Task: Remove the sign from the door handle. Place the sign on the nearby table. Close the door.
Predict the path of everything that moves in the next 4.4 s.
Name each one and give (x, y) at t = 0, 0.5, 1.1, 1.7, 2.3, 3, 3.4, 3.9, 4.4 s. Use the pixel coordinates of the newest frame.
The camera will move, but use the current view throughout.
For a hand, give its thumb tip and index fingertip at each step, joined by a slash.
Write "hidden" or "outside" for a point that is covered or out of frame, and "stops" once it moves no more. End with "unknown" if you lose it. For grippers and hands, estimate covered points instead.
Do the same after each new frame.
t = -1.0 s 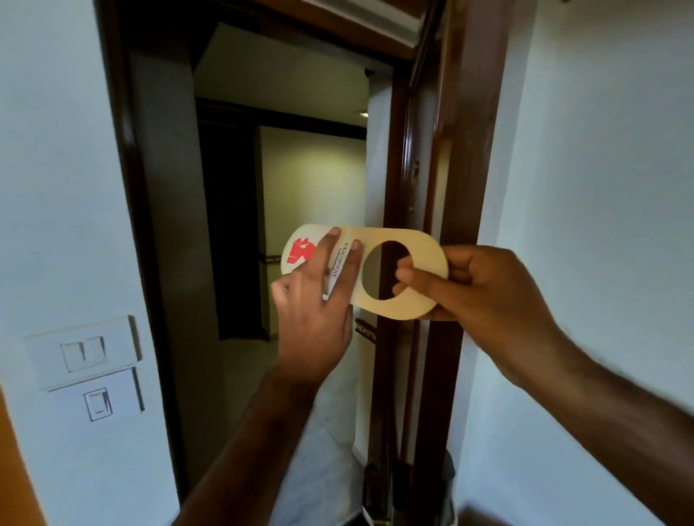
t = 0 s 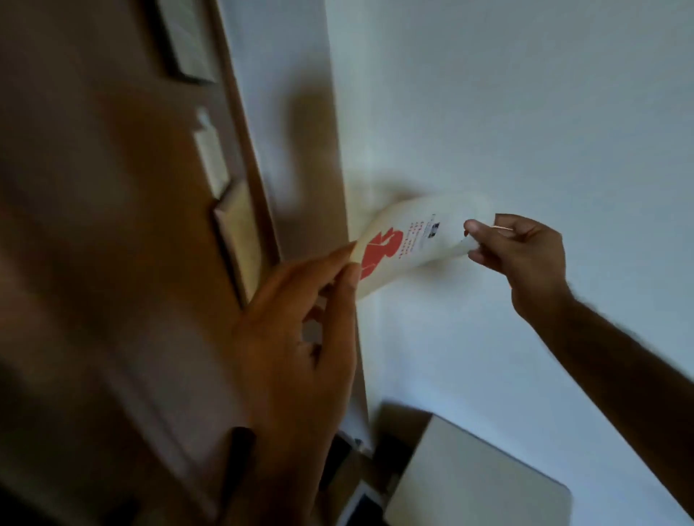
brown wooden door: (163, 282) (163, 282) (163, 282) (163, 282) (163, 282) (163, 282) (163, 282) (202, 292) (83, 308)
do not disturb sign: (418, 239) (469, 400) (469, 515) (474, 503) hidden hidden hidden hidden hidden
left hand: (344, 268)/(343, 242) (415, 397)/(410, 393) (418, 513)/(416, 511) (436, 433)/(417, 414) (455, 214)/(410, 183) (526, 19)/outside (376, 277)/(297, 175) (202, 345)/(174, 244) (18, 328)/outside
right hand: (470, 224)/(481, 228) (510, 422)/(516, 418) outside (478, 434)/(492, 409) (511, 209)/(535, 161) (508, 119)/(528, 20) (359, 364)/(340, 271) (285, 505)/(270, 410) (157, 524)/(180, 466)

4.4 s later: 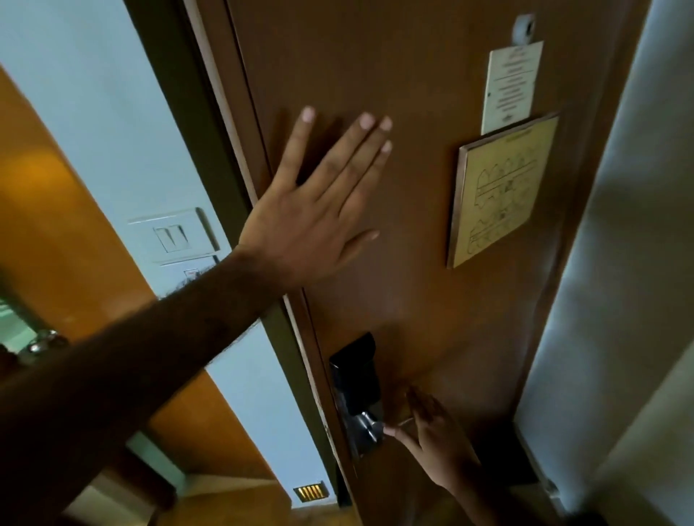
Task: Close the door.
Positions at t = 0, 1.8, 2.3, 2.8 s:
brown wooden door: (445, 228) (375, 172) (373, 156) (373, 156)
left hand: (381, 224)/(383, 138) (321, 152)/(289, 125) (322, 153)/(290, 122) (325, 144)/(293, 116)
right hand: (387, 424)/(408, 386) (314, 287)/(348, 285) (325, 273)/(348, 245) (389, 152)/(427, 101)

